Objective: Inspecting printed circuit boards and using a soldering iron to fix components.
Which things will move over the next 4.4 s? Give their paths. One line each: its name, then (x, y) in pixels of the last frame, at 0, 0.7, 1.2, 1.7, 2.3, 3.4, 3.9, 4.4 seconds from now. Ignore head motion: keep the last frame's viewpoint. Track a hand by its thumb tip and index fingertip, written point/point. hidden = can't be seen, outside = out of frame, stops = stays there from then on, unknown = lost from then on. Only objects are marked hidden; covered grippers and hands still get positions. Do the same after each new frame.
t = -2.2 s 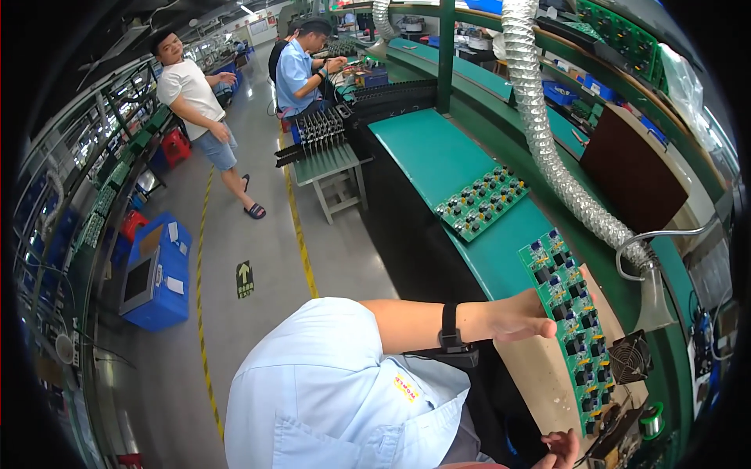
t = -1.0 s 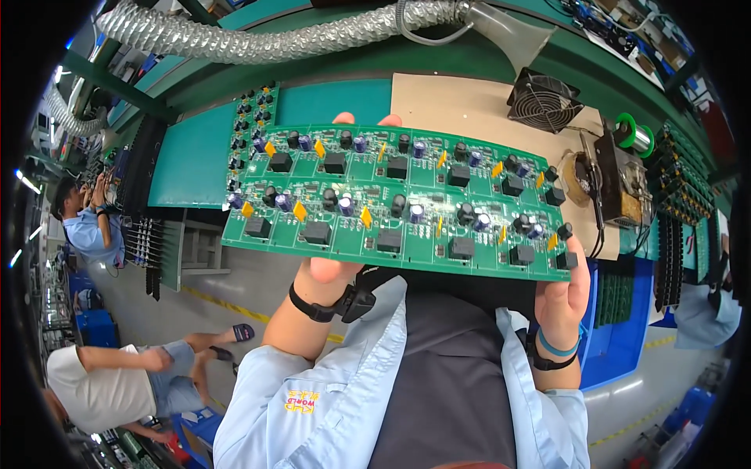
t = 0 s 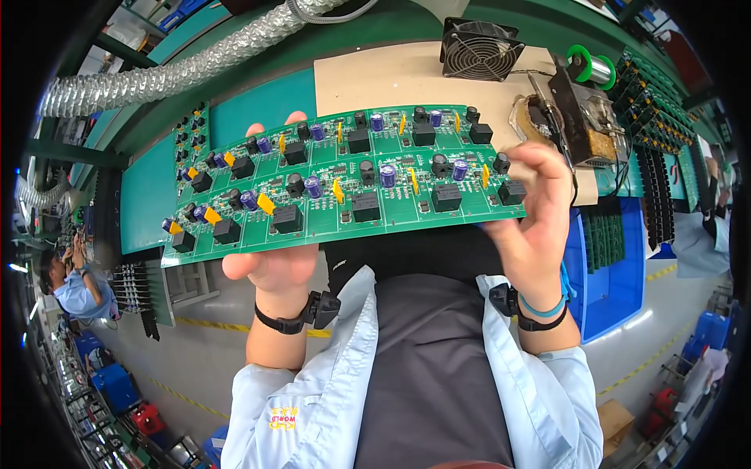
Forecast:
green printed circuit board panel: (343, 174) (335, 282) (343, 269) (352, 128) (327, 124) (311, 121) (293, 141) (338, 159)
soldering iron with black handle: (555, 128) (555, 128) (555, 128) (555, 128) (555, 128) (594, 177) (568, 204) (496, 245)
left hand: (217, 278)/(259, 122) (410, 195)/(418, 122) (401, 203)/(400, 150) (395, 193)/(400, 140) (395, 203)/(401, 192) (380, 203)/(381, 162) (334, 184)/(343, 156) (352, 195)/(366, 175)
right hand: (498, 201)/(514, 149) (486, 221)/(508, 213) (477, 220)/(494, 214) (537, 225)/(554, 195) (560, 205)/(543, 170) (601, 207)/(609, 173) (581, 249)/(587, 204) (508, 294)/(528, 237)

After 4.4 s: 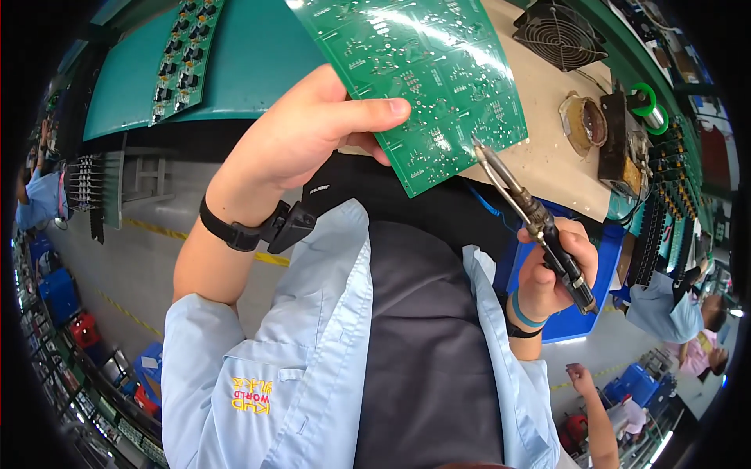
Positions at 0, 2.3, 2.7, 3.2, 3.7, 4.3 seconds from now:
green printed circuit board panel: (405, 53) hidden (429, 83) (428, 78) (431, 76) (425, 70)
soldering iron with black handle: (539, 223) (511, 211) stops
right hand: (535, 279)/(567, 228) (516, 267)/(542, 212) stops

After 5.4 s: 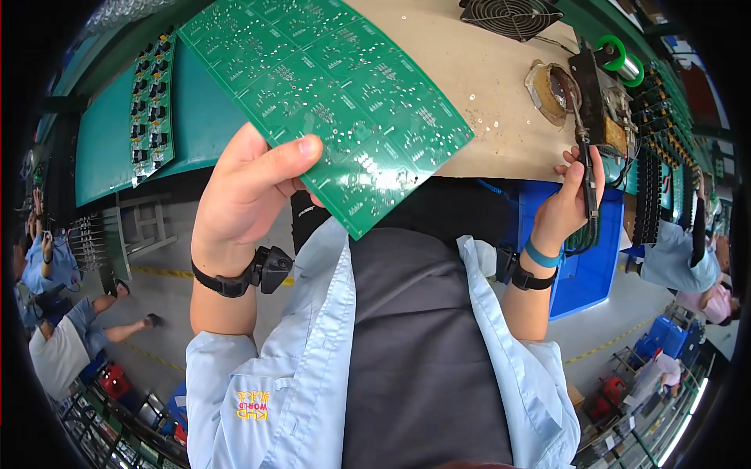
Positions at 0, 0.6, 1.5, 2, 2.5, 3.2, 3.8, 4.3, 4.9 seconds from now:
green printed circuit board panel: (329, 94) (305, 73) (257, 81) (255, 83) (276, 96) (292, 95) (315, 80) (317, 63) (390, 64)
soldering iron with black handle: (586, 158) (574, 145) (577, 154) (576, 150) (575, 150) (573, 151) (570, 149) (568, 148) (560, 190)
left hand: (314, 130)/(336, 113) (271, 89)/(315, 84) (245, 81)/(301, 73) (232, 86)/(298, 77) (241, 101)/(311, 96) (266, 135)/(310, 105) (293, 172)/(326, 119) (311, 199)/(335, 138) (365, 213)/(391, 178)
right hand: (580, 163)/(592, 149) (574, 165)/(585, 148) (579, 177)/(588, 157) (580, 178)/(588, 158) unknown

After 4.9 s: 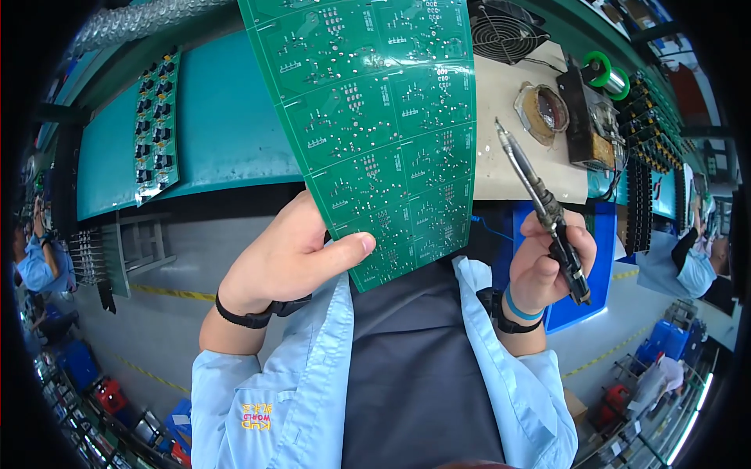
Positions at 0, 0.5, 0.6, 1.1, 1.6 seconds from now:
green printed circuit board panel: (390, 100) (409, 98) stops
soldering iron with black handle: (548, 211) (529, 214) (529, 215) (526, 214) hidden
left hand: (369, 239)/(391, 206) (377, 246)/(397, 221) (378, 250)/(396, 226) (375, 251)/(392, 228) (367, 247)/(385, 223)
right hand: (545, 274)/(575, 223) (534, 275)/(557, 217) (534, 276)/(555, 217) (533, 277)/(550, 216) unknown

